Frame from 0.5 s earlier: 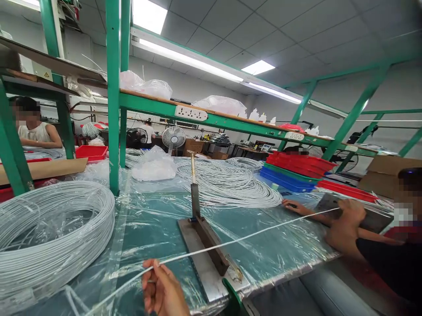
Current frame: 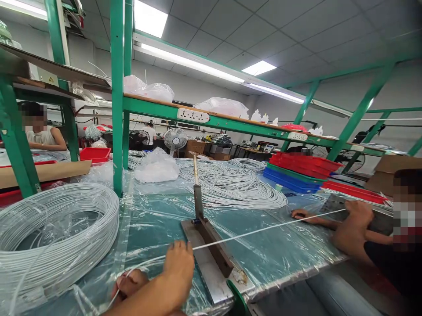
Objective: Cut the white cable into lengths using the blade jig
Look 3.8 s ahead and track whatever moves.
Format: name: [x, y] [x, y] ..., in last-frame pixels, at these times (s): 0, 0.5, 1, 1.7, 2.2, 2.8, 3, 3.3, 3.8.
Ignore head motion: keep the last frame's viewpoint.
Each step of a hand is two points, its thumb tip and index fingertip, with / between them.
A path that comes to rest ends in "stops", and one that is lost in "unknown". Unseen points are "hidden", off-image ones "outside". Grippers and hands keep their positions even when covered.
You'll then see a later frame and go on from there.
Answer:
white cable: [198, 248] [217, 246] [213, 246] [215, 241] [215, 241] [187, 257] [198, 244] [188, 256] [195, 253]
cutter blade lever with handle: [197, 185] [197, 185] [198, 184] [232, 218] [238, 238] [240, 254] [236, 226] [212, 188] [197, 184]
left hand: [207, 265]/[205, 248] [211, 247]/[212, 252] [201, 247]/[208, 250] [210, 241]/[205, 246] [209, 241]/[206, 246] [213, 236]/[204, 244] [207, 236]/[203, 250] [195, 250]/[197, 264] [196, 250]/[199, 265]

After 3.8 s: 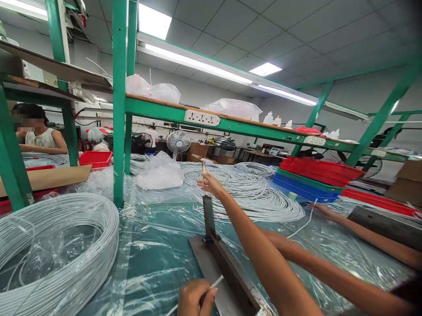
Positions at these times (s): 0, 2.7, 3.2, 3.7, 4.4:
white cable: [210, 288] [196, 314] [222, 298] [239, 294] [239, 273]
right hand: [202, 172]/[203, 173] outside unknown

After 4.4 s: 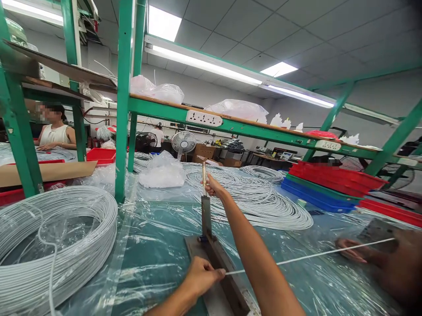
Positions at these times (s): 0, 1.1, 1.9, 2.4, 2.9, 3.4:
white cable: [229, 273] [224, 272] [182, 296] [179, 285] [182, 276] [164, 262]
cutter blade lever with handle: [205, 196] [254, 276] [234, 230] [224, 208] [207, 196] [201, 196]
left hand: [222, 273]/[217, 280] [215, 271]/[212, 277] [217, 264]/[207, 275] [188, 285]/[185, 295] [187, 273]/[185, 285] [168, 249]/[172, 264]
right hand: [205, 173]/[201, 183] outside unknown

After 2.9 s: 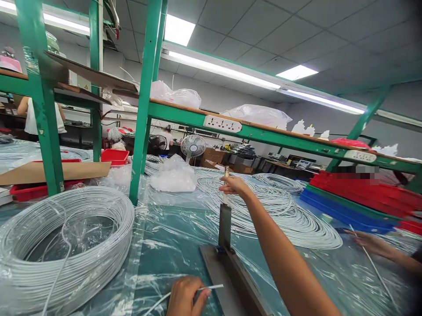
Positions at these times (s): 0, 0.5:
white cable: [201, 289] [185, 273]
left hand: [207, 287]/[204, 299] [190, 259]/[193, 276]
right hand: [220, 178]/[219, 180] [221, 212]/[217, 211]

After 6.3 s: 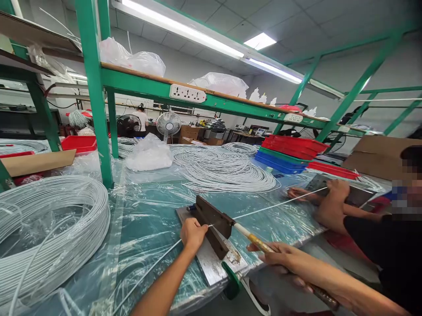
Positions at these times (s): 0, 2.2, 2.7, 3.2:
white cable: [210, 226] hidden hidden [211, 245]
cutter blade lever with handle: [233, 223] [191, 172] stops

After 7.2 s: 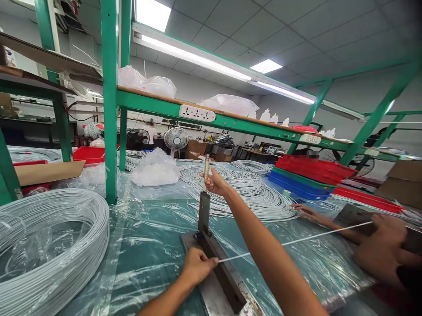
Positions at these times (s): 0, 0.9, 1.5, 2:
white cable: [223, 261] [219, 259] [186, 281] [179, 276]
cutter blade lever with handle: [205, 192] [250, 263] [253, 283] [221, 202]
left hand: [213, 261]/[211, 268] [213, 260]/[209, 265] [218, 254]/[208, 264] [185, 273]/[182, 285]
right hand: [211, 166]/[201, 177] [277, 315]/[267, 303] outside/[256, 293] [263, 166]/[229, 175]

